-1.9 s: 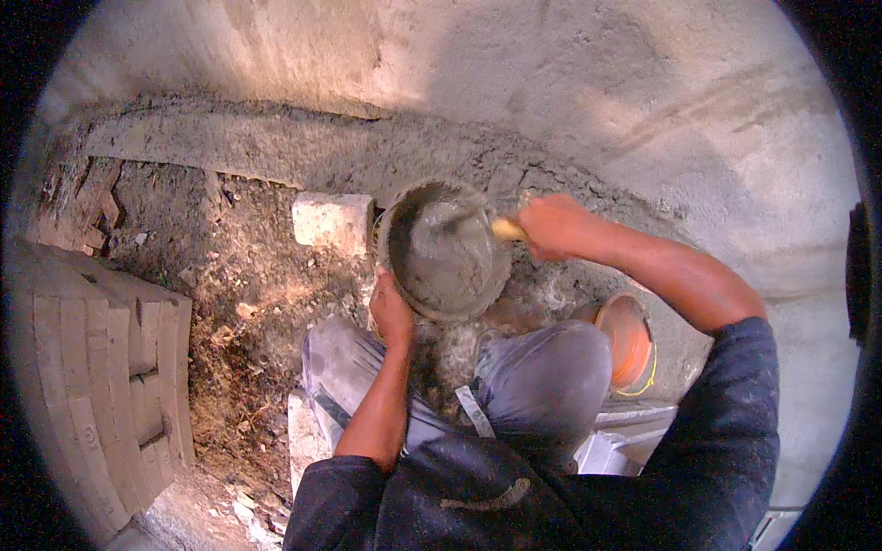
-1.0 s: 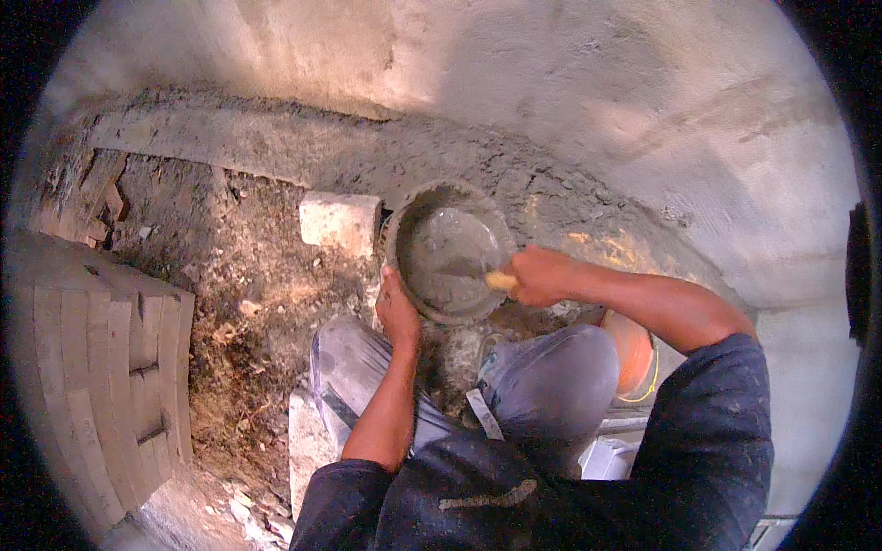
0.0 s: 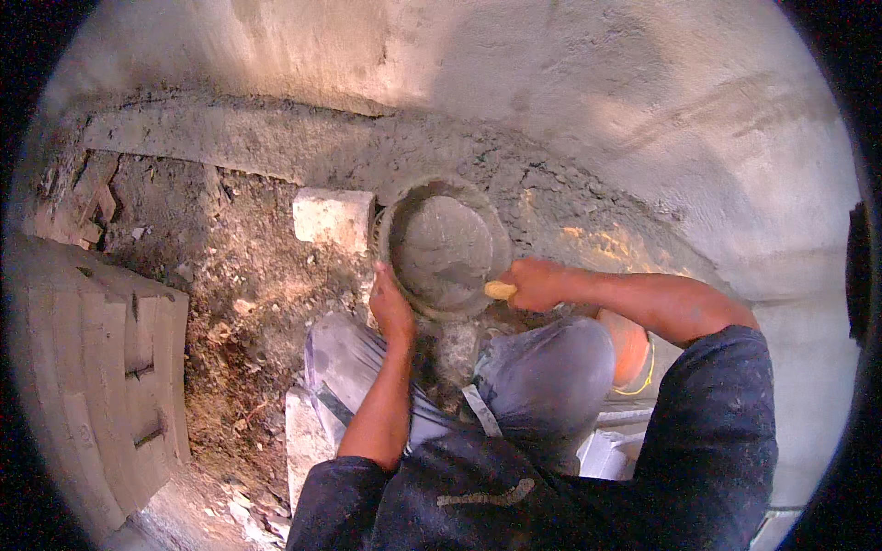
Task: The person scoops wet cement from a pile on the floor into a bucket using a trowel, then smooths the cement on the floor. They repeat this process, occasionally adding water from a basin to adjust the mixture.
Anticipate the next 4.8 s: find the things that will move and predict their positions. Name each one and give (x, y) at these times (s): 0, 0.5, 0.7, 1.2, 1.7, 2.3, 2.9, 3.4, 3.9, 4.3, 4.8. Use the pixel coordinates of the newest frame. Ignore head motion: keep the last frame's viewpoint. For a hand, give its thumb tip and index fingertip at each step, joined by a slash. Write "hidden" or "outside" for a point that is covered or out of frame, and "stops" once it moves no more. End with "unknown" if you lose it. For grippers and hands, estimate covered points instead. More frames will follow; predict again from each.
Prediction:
cement-coated bucket with wire handle: (442, 247) (442, 245) (437, 250) (445, 249) (461, 266) (446, 381) outside outside outside (256, 520) outside
trowel with yellow wooden handle: (477, 284) (462, 280) (483, 268) (529, 174) (622, 319) (614, 358) hidden hidden hidden hidden hidden
left hand: (380, 268)/(391, 274) (366, 269)/(377, 273) (359, 272)/(378, 276) (382, 268)/(386, 290) (409, 264)/(418, 273) (395, 390)/(403, 404) outside outside outside outside unknown
right hand: (509, 303)/(504, 292) (511, 308)/(504, 294) (520, 293)/(504, 274) (525, 233)/(530, 230) (597, 339)/(598, 344) (609, 385)/(606, 387) outside outside (175, 543)/(225, 547) (196, 490)/(241, 484) outside/(218, 545)

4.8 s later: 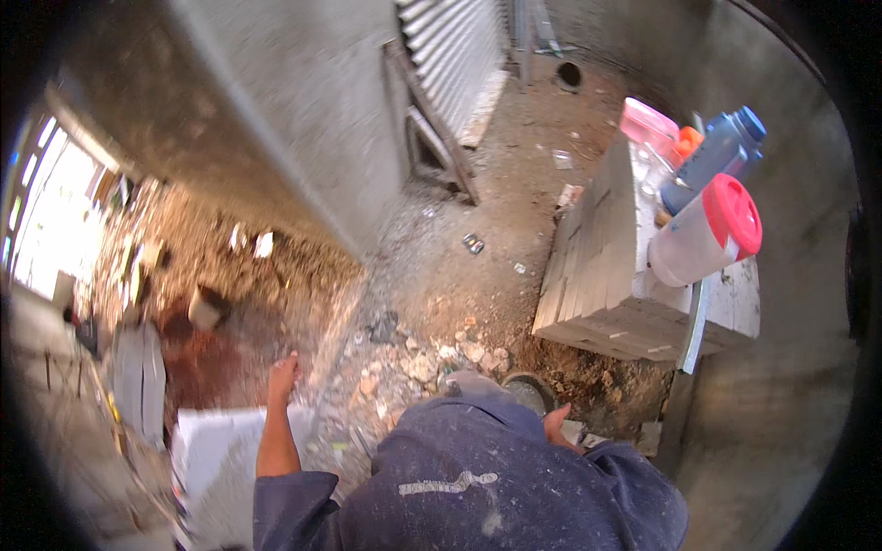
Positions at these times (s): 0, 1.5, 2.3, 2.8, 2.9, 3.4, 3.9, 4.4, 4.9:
cement-coated bucket with wire handle: (528, 394) (495, 167) (558, 136) (583, 143) (581, 139) (613, 78) (656, 17) outside outside
left hand: (295, 356)/(297, 369) (382, 194)/(379, 204) (470, 102)/(468, 112) (504, 77)/(500, 84) (508, 76)/(503, 81) (565, 90)/(560, 102) (641, 54)/(649, 67) (664, 11)/(676, 17) outside
right hand: (572, 397)/(559, 410) (502, 157)/(503, 171) (575, 134)/(571, 140) (603, 143)/(600, 151) (604, 139)/(600, 146) (633, 81)/(628, 84) outside unknown

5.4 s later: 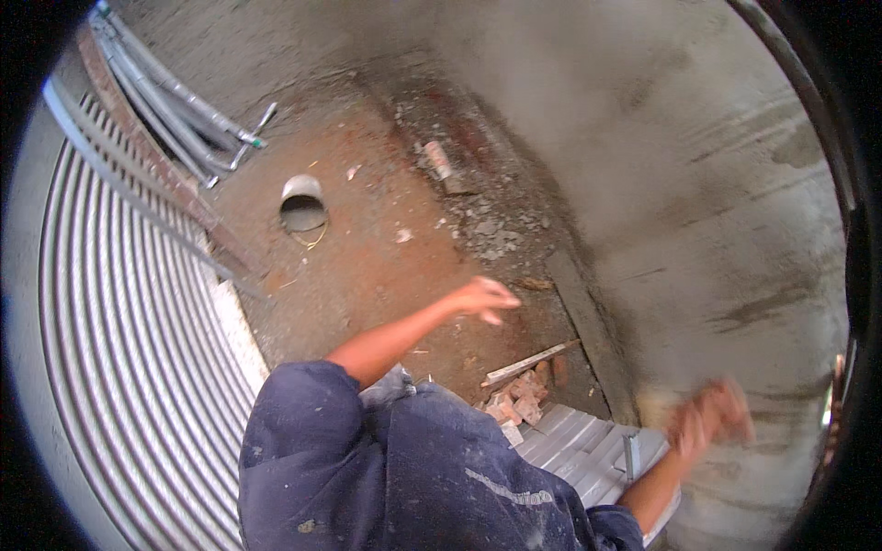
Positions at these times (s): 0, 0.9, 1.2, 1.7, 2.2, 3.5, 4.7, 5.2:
grey bucket with yellow cord handle: (302, 205) (302, 205) (302, 205) (312, 196) (284, 267) outside outside outside
left hand: (513, 304)/(510, 300) (309, 368)/(320, 375) (339, 397)/(352, 401) (381, 375)/(397, 377) (390, 381)/(402, 378) (436, 550)/(423, 536) outside outside
right hand: (622, 385)/(620, 372) (398, 249)/(404, 249) (335, 214)/(341, 213) (316, 206)/(323, 201) (278, 270)/(293, 263) outside outside outside

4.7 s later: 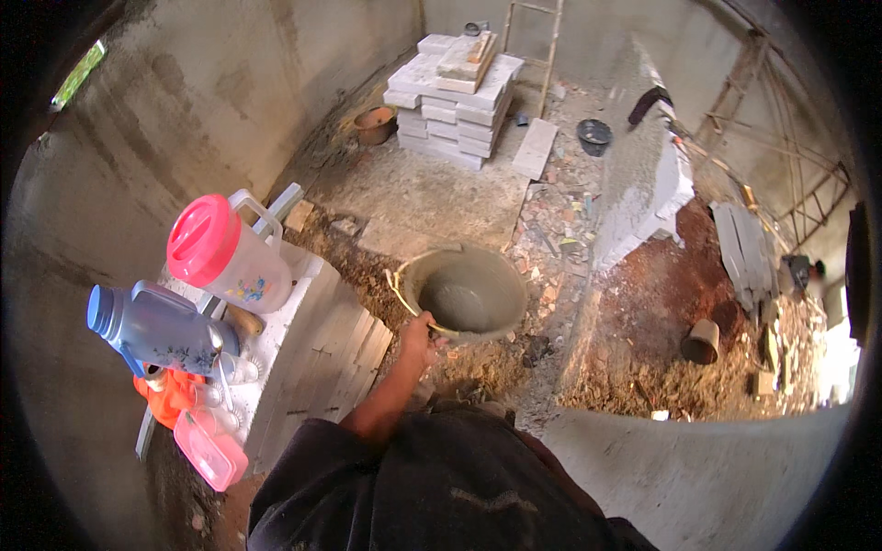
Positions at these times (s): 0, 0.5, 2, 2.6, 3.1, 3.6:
grey bucket with yellow cord handle: (463, 292) (407, 250) (329, 182) (334, 199) (355, 212) (367, 216)
left hand: (431, 318)/(429, 320) (390, 276)/(391, 280) (332, 195)/(335, 199) (346, 204)/(348, 207) (378, 210)/(379, 212) (390, 210)/(393, 214)
right hand: (511, 435)/(509, 433) (528, 369)/(528, 367) (386, 110)/(390, 117) (356, 116)/(362, 120) (313, 120)/(318, 121) (317, 129)/(321, 129)

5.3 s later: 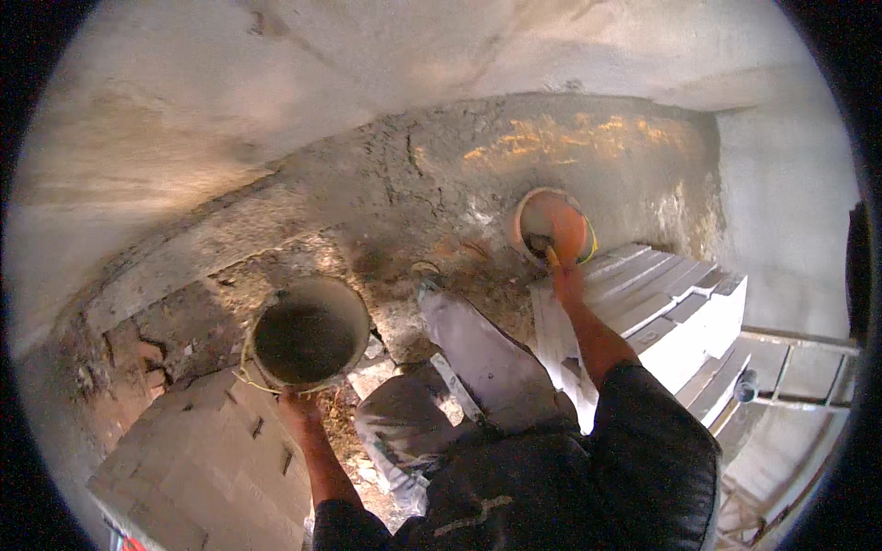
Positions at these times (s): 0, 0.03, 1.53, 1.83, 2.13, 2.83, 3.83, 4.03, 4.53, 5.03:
trowel with yellow wooden handle: (546, 248) (544, 247) (500, 287) (499, 298) (499, 298) (499, 298) (499, 298) (499, 298) (499, 298) hidden
grey bucket with yellow cord handle: (309, 335) (310, 329) (342, 263) (349, 257) (359, 260) (378, 255) (374, 260) (374, 261) (341, 271) (282, 302)
orange water bucket with yellow handle: (551, 227) (551, 227) (551, 227) (551, 227) (558, 226) (469, 197) (405, 207) (434, 187) (565, 192) (567, 215)
left hand: (287, 388)/(293, 380) (287, 384)/(294, 376) (312, 304)/(315, 294) (317, 299)/(320, 293) (331, 295)/(331, 292) (351, 285)/(348, 286) (353, 286)/(349, 286) (351, 291)/(348, 290) (321, 317)/(324, 310) (286, 343)/(285, 338)
right hand: (552, 264)/(556, 264) (552, 261)/(559, 260) (491, 296)/(501, 294) (554, 256)/(543, 250) (547, 247)/(551, 242) (501, 228)/(507, 217) (450, 224)/(460, 198) (472, 212)/(481, 197) (544, 226)/(559, 223) (518, 264)/(525, 258)

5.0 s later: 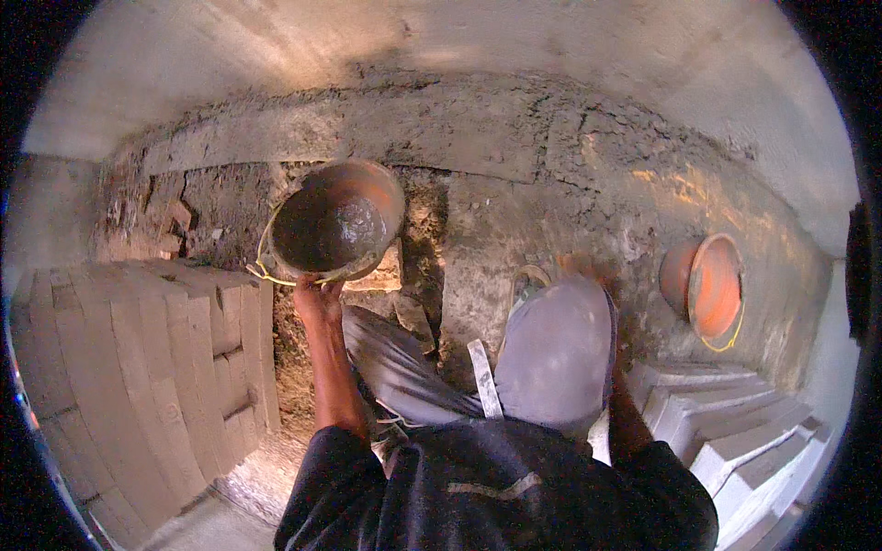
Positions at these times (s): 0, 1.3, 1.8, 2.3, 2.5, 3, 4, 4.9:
trowel with yellow wooden handle: hidden (521, 218) (529, 220) (534, 220) (530, 222) (527, 225) (620, 219) (496, 168)
grey bucket with yellow cord handle: (336, 222) (337, 238) (337, 233) (322, 218) (335, 210) (341, 214) (345, 238) (350, 229)
left hand: (311, 275)/(314, 269) (335, 301)/(331, 296) (323, 290)/(320, 288) (309, 258)/(304, 255) (321, 241)/(314, 245) (335, 226)/(317, 230) (315, 290)/(319, 291) (333, 287)/(314, 272)
right hand: (634, 322)/(640, 319) (528, 271)/(532, 264) (544, 290)/(549, 284) (544, 289)/(548, 284) (545, 291)/(549, 285) (544, 286)/(548, 281) (579, 231)/(589, 231) (499, 233)/(512, 212)

